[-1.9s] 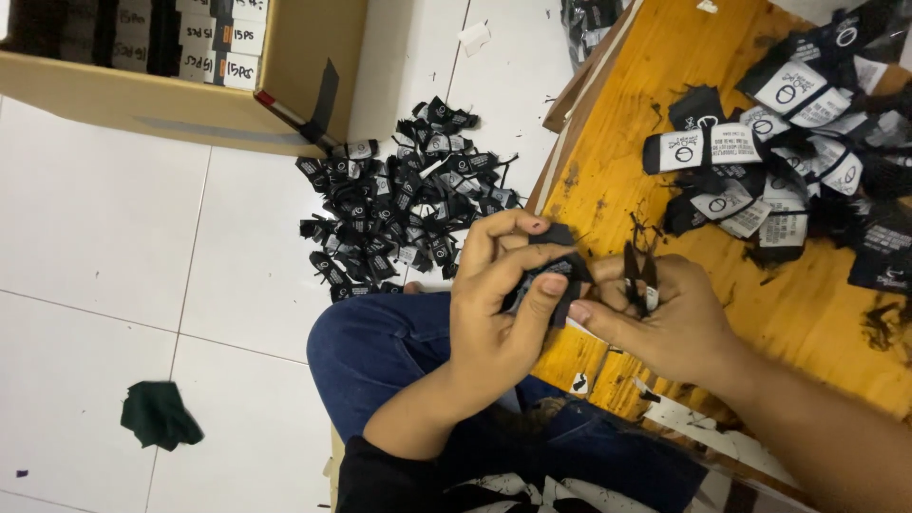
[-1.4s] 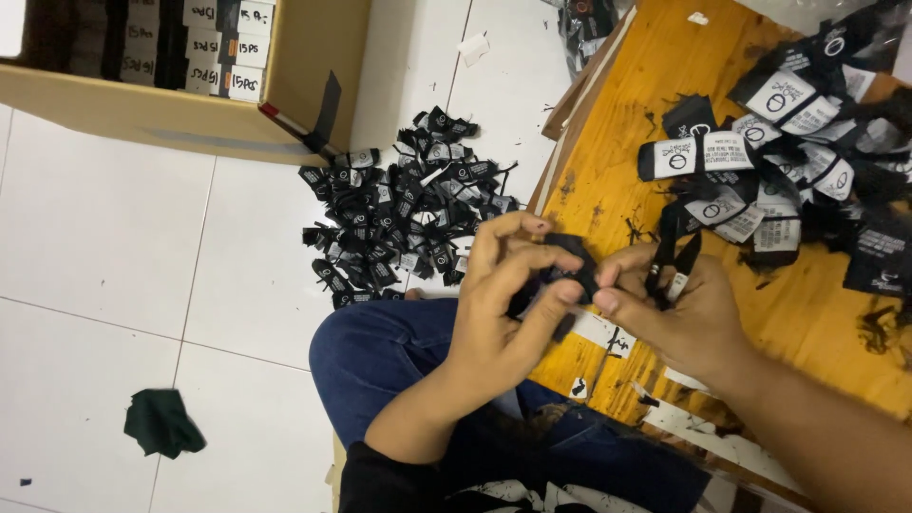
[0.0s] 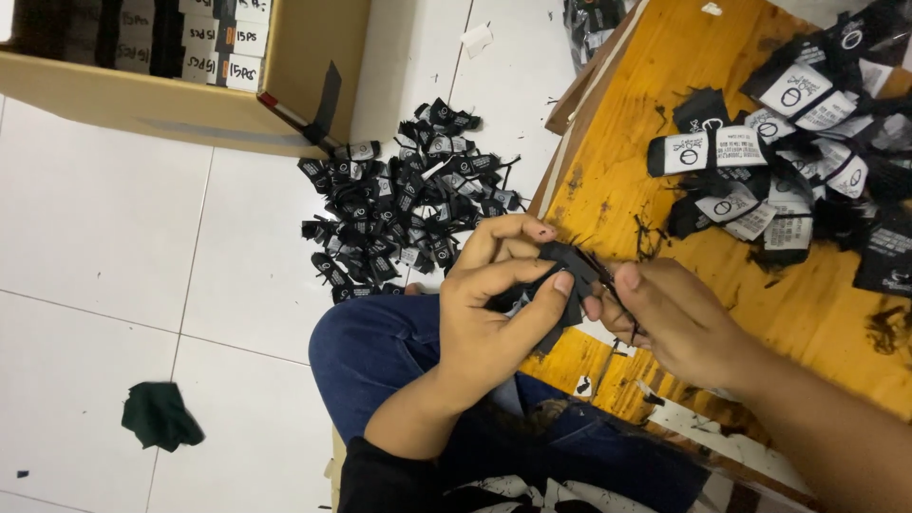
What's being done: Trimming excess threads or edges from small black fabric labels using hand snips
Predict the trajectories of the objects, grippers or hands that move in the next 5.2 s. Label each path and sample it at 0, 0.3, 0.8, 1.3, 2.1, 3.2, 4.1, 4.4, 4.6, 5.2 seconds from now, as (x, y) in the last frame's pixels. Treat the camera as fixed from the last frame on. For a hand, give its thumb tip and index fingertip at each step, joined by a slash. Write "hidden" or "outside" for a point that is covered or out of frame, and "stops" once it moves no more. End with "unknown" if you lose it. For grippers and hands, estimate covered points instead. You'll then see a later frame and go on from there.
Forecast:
black thread snips: (610, 289) (609, 293) (610, 291) (607, 292) (611, 277) (600, 288) (604, 293) (601, 292) (601, 292) (631, 282)
right hand: (634, 255)/(615, 338) (620, 280)/(604, 336) (617, 276)/(624, 339) (614, 278)/(624, 340) (625, 271)/(639, 331) (617, 287)/(619, 347) (616, 285)/(619, 346) (615, 289)/(617, 346) (616, 287)/(619, 345) (646, 256)/(623, 319)

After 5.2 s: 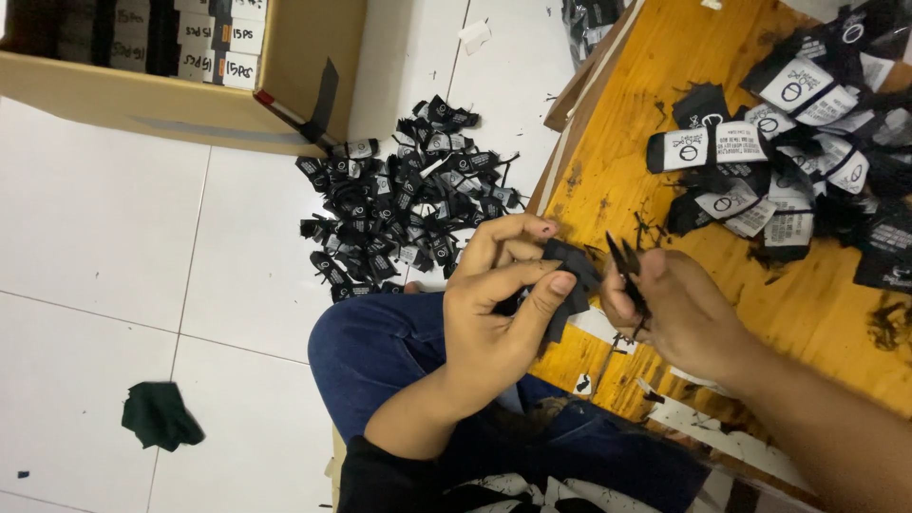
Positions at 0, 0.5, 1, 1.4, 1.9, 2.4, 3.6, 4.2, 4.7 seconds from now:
black thread snips: (630, 279) (653, 271) (666, 260) (691, 244) (688, 243) (686, 236) (690, 235) (694, 226) (600, 277)
left hand: (564, 277)/(573, 269) (562, 275)/(566, 253) (556, 269)/(563, 247) (568, 272)/(575, 255) (580, 278)/(585, 260) (577, 274)/(584, 260) (569, 275)/(578, 268) (568, 274)/(574, 268) (551, 271)/(550, 261)
right hand: (645, 253)/(622, 316) (586, 304)/(590, 297) (603, 307)/(602, 275) (618, 275)/(613, 262) (611, 271)/(608, 261) (620, 268)/(602, 246) (623, 262)/(611, 264) (633, 252)/(619, 258) (619, 278)/(602, 337)

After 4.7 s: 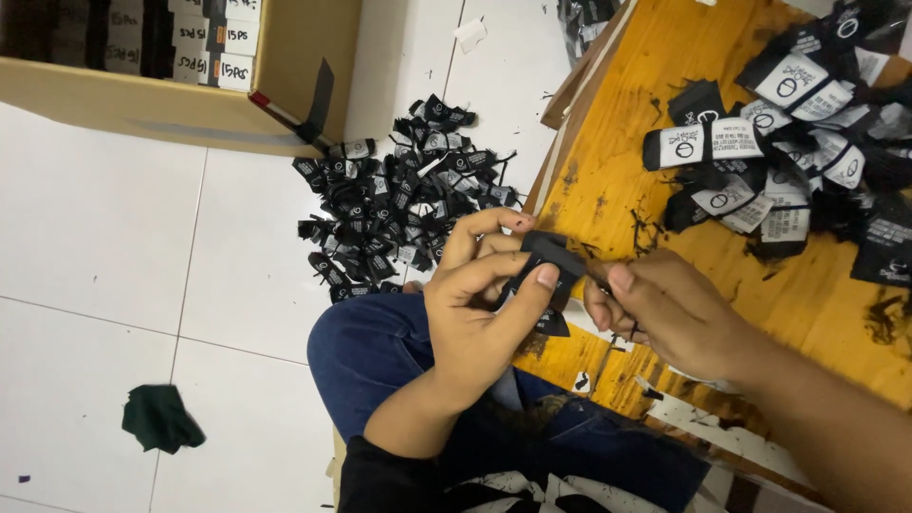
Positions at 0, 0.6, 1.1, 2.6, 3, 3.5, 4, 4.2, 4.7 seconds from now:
black thread snips: (598, 276) (656, 316) (672, 305) (707, 245) (732, 243) (669, 282) (726, 453) (760, 509) outside
black and white fabric label: (553, 268) (561, 272) (583, 288) (587, 273) (590, 291) (567, 312) (594, 437) (619, 495) outside
left hand: (549, 271)/(547, 261) (552, 270)/(557, 263) (550, 268)/(581, 249) (579, 284)/(575, 269) (588, 297)/(575, 282) (555, 292)/(543, 292) (580, 435)/(566, 417) outside/(561, 445) outside
right hand: (617, 277)/(601, 336) (573, 350)/(587, 304) (608, 296)/(610, 284) (620, 273)/(628, 243) (649, 244)/(651, 238) (633, 277)/(633, 300) (620, 469)/(702, 480) outside outside

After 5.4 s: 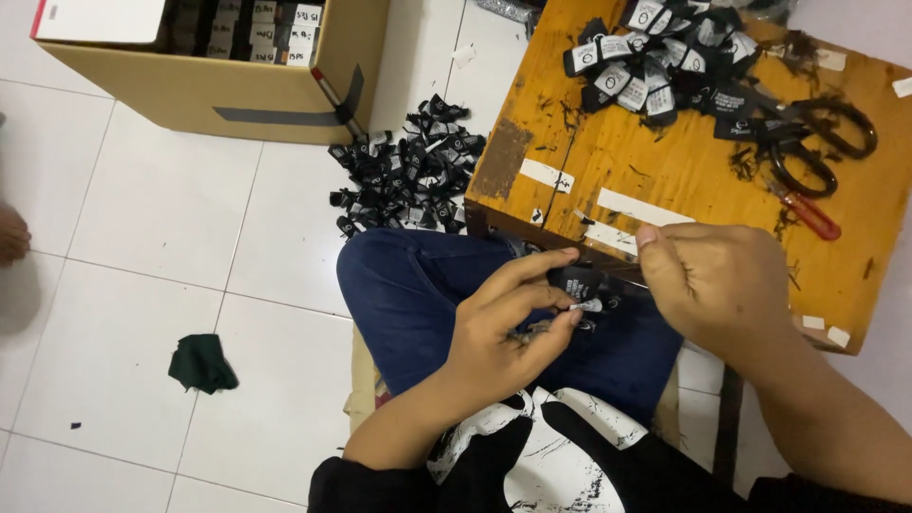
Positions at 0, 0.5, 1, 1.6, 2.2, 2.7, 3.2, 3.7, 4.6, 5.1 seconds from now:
black thread snips: (627, 265) (632, 270) (629, 271) (647, 264) (660, 259) (617, 280) (590, 296) (602, 292) (729, 293) (695, 295)
black and white fabric label: (584, 295) (592, 299) (594, 300) (563, 281) (564, 268) (556, 268) (545, 296) (547, 301) (679, 276) (640, 283)
left hand: (579, 311)/(572, 304) (588, 312)/(583, 305) (594, 313)/(585, 307) (566, 292)/(560, 286) (569, 269)/(563, 265) (534, 246)/(537, 232) (545, 268)/(542, 241) (544, 269)/(529, 253) (600, 301)/(605, 299) (617, 300)/(625, 301)
right hand: (650, 232)/(684, 301) (653, 238)/(687, 303) (653, 239)/(688, 305) (827, 217)/(790, 263) (617, 288)/(612, 266) (569, 301)/(581, 279) (551, 321)/(559, 301) (563, 326)/(563, 286) (687, 287)/(695, 277) (652, 288)/(645, 275)

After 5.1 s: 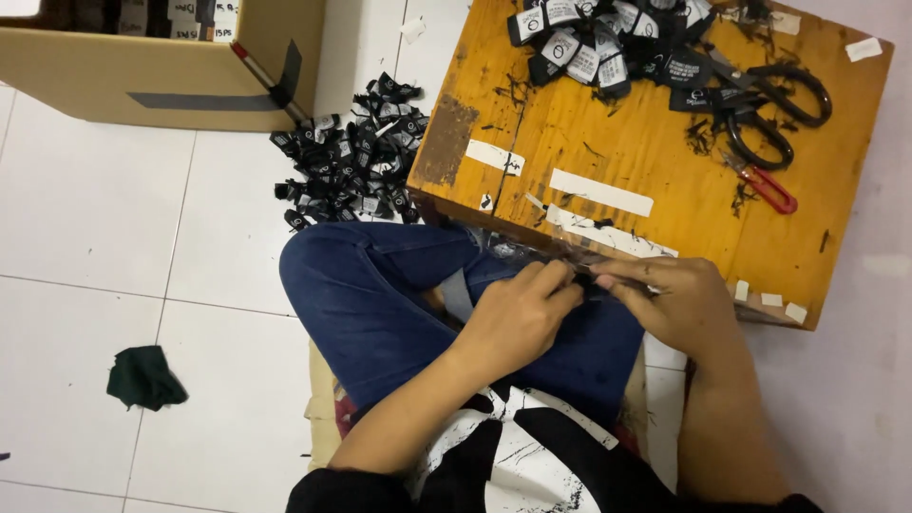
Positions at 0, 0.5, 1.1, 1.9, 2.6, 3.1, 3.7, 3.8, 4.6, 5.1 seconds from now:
black thread snips: (648, 285) (677, 137) (627, 90) (651, 82) (583, 160) (579, 103) (586, 106) (590, 101) (594, 84) (596, 82)
black and white fabric label: (598, 271) (561, 280) stops
black and white fabric label: (611, 71) (611, 71) (610, 78) (612, 79) (503, 138) (502, 129) (521, 135) (519, 130) (521, 140) (512, 153)
left hand: (568, 295)/(576, 296) (512, 280)/(511, 262) (567, 266)/(539, 194) (551, 137)/(548, 112) (513, 121)/(538, 108) (517, 113)/(523, 136) (515, 106)/(533, 90) (503, 105)/(516, 74) (553, 137)/(559, 141) (542, 133)/(550, 127)
right hand: (605, 280)/(597, 266) (639, 136)/(649, 125) (592, 84)/(607, 69) (618, 85)/(629, 87) (531, 149)/(536, 139) (514, 132)/(525, 108) (523, 116)/(525, 105) (526, 116)/(529, 103) (546, 96)/(546, 94) (546, 89)/(550, 89)

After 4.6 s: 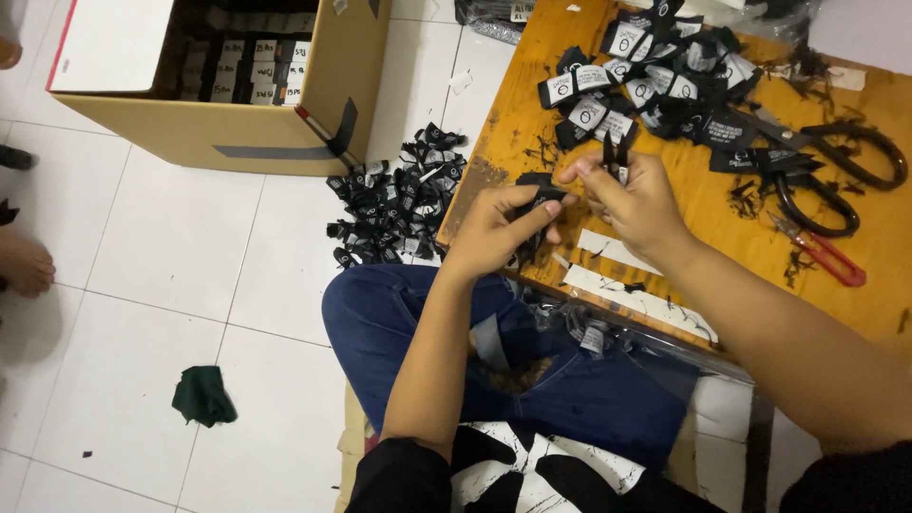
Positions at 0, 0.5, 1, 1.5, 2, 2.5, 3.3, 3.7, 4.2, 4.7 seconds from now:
black thread snips: (614, 157) (617, 154) (575, 180) (562, 185) (558, 187) stops
black and white fabric label: (537, 211) (531, 221) (522, 222) (525, 217) stops
left hand: (570, 208)/(576, 213) (561, 202)/(570, 196) (542, 186)/(554, 183) (538, 189)/(551, 190) (538, 193)/(550, 200) (538, 195)/(550, 204) (542, 195)/(556, 201) stops
right hand: (565, 168)/(566, 166) (566, 160)/(570, 160) (586, 152)/(586, 208) (574, 159)/(596, 212) (569, 159)/(603, 213) stops

